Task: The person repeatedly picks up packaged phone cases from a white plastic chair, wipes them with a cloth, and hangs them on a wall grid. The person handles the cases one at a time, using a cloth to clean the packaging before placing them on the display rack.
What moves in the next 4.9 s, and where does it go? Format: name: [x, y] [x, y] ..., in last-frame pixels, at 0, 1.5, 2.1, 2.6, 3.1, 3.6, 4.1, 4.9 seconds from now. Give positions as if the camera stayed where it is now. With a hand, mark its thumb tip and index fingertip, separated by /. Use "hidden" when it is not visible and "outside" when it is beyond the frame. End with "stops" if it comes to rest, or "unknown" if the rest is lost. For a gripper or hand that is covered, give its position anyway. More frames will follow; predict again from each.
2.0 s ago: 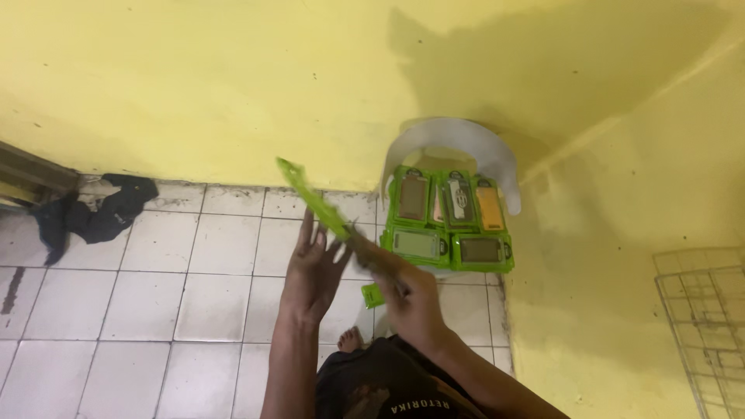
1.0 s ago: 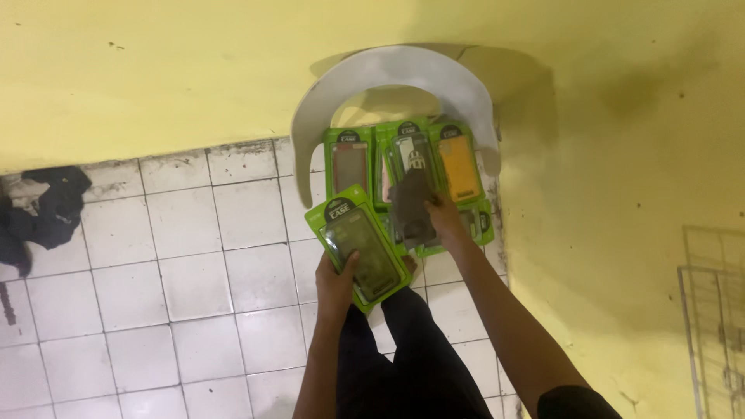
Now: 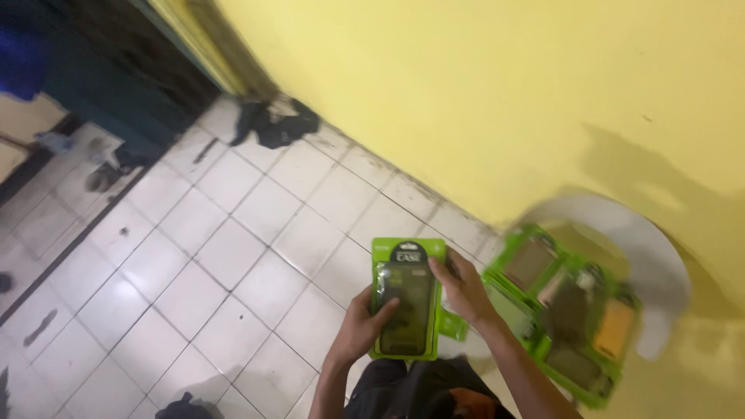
dark smoky phone case in green package: [406, 299] [92, 1] outside outside outside hidden hidden hidden
left hand: [396, 299]/[396, 289] outside outside outside outside [201, 17]/[215, 32] [310, 144]/[316, 156] [563, 299]/[567, 294]
right hand: [433, 262]/[428, 264] outside outside outside outside [171, 100]/[193, 111] [259, 230]/[277, 239] [584, 394]/[594, 391]

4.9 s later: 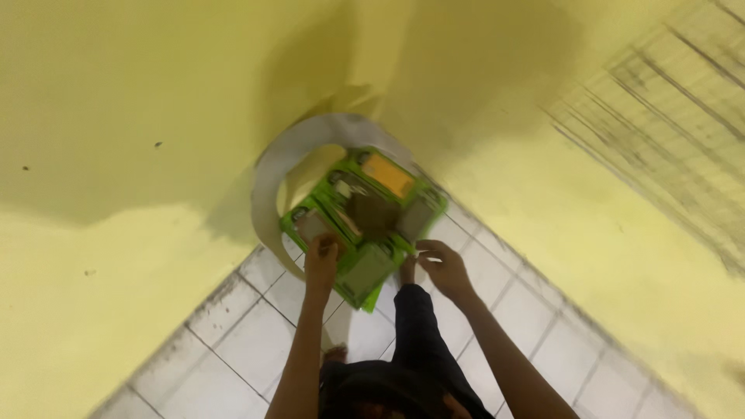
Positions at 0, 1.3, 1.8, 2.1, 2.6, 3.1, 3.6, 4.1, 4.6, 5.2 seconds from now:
red-edged phone case in green package: [314, 228] [385, 244] [383, 307] [384, 339] [432, 328] [380, 365] [388, 350] [390, 322] [387, 353] [384, 350]
gray-brown cloth: [371, 213] [367, 198] [412, 290] [438, 281] [354, 341] [382, 272] [361, 277] [431, 273] [369, 369] [423, 346]
left hand: [334, 245]/[331, 236] [394, 261]/[386, 229] [428, 367]/[374, 364] [434, 392]/outside outside/[407, 394] outside outside outside outside/[391, 396] outside/[388, 364]
right hand: [420, 257]/[419, 244] [391, 195]/[365, 174] [470, 340]/[435, 317] [469, 321]/[442, 311] outside [453, 352]/[406, 334] [436, 366]/[391, 349] [444, 350]/[422, 348] outside [508, 415]/[441, 393]

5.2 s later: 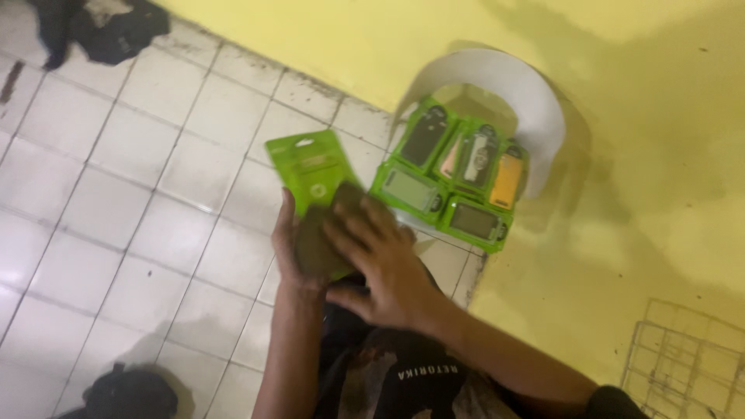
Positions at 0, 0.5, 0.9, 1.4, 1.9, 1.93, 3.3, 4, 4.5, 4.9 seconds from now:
red-edged phone case in green package: [319, 198] [356, 216] [395, 218] [416, 218] [401, 240] [398, 240] [95, 296] outside hidden hidden
gray-brown cloth: [335, 233] [419, 199] [415, 196] [432, 212] [434, 206] [434, 205] hidden hidden hidden hidden
left hand: [288, 191]/[339, 175] [351, 207]/[354, 197] [377, 205]/[409, 195] [414, 207]/[399, 195] [402, 228]/[384, 218] [399, 229]/[380, 221] outside outside unknown
right hand: [335, 298]/[334, 228] [435, 198]/[447, 187] [437, 190]/[437, 184] [467, 209]/[462, 198] [457, 200]/[466, 185] [457, 201]/[466, 186] [34, 244]/[58, 252] outside unknown

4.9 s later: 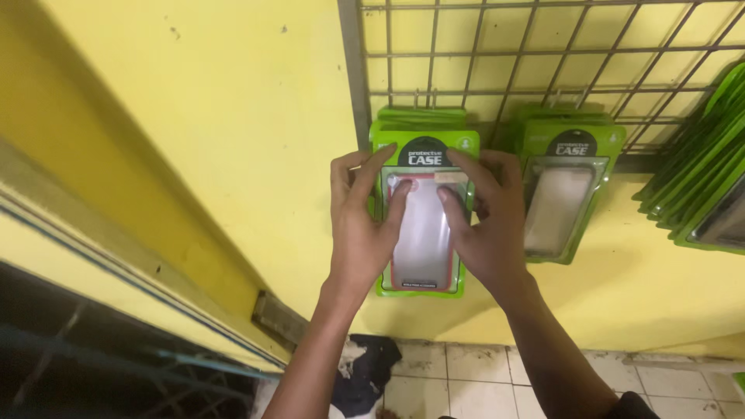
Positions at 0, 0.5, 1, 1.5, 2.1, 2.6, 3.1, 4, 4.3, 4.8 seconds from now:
red-edged phone case in green package: [423, 212] [426, 197] [431, 197] hidden hidden hidden hidden hidden hidden hidden
left hand: [406, 192]/[392, 153] [399, 192]/[394, 148] [423, 316]/[429, 297] outside outside outside outside outside outside outside
right hand: [444, 196]/[453, 158] [431, 207]/[444, 156] [469, 329]/[503, 299] outside outside outside outside outside outside outside

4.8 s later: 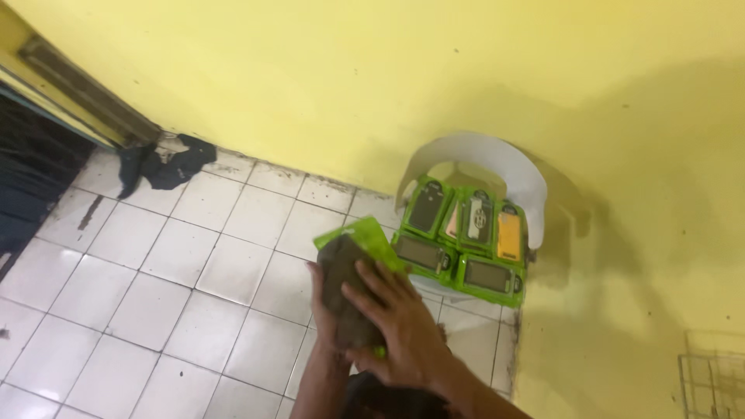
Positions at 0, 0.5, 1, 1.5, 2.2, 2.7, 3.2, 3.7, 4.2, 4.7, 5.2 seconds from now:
pale green phone case in green package: [361, 279] [339, 266] [338, 265] [359, 299] [305, 293] [277, 279] [309, 259] [396, 271] [366, 309] [324, 397] [123, 403]
gray-brown cloth: [347, 291] [348, 296] [418, 306] [325, 276] [419, 188] [376, 270] [399, 302] [435, 246] [451, 241] [456, 227] [456, 227]
left hand: [307, 261]/[369, 236] [270, 270]/[339, 241] [317, 275]/[320, 257] [312, 299]/[337, 278] [247, 293]/[282, 267] [226, 284]/[259, 255] [281, 247]/[302, 230] [371, 248]/[380, 245] [333, 304]/[345, 292] outside/[280, 405] outside
right hand: [348, 354]/[350, 285] [332, 386]/[342, 308] [416, 319]/[414, 296] [343, 339]/[299, 303] [388, 271]/[384, 231] [382, 298]/[375, 260] [413, 308]/[403, 288] [451, 232]/[454, 226] [458, 248]/[466, 227] [300, 374]/[296, 370] [37, 386]/[34, 387]

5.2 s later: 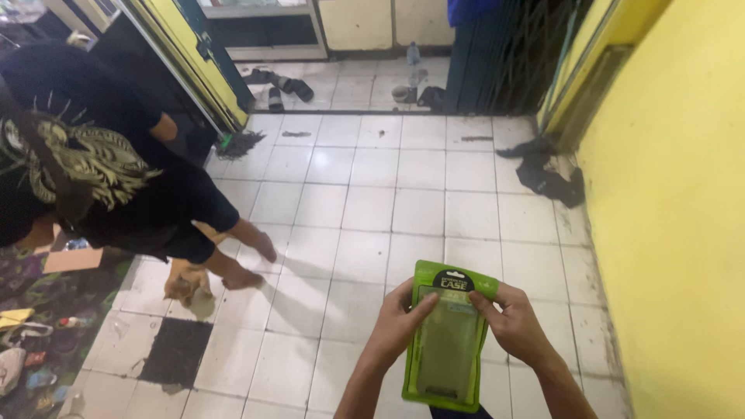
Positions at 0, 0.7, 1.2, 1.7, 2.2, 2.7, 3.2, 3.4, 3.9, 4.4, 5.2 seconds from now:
pale green phone case in green package: [448, 336] [486, 71] outside outside outside outside outside outside hidden hidden hidden
left hand: [437, 296]/[438, 283] [482, 58]/[482, 55] outside outside outside outside outside outside [618, 39]/[631, 45] [612, 147]/[621, 162] outside
right hand: [471, 295]/[460, 286] [498, 54]/[500, 66] outside outside outside outside outside outside [584, 57]/[597, 62] [524, 162]/[530, 177] outside

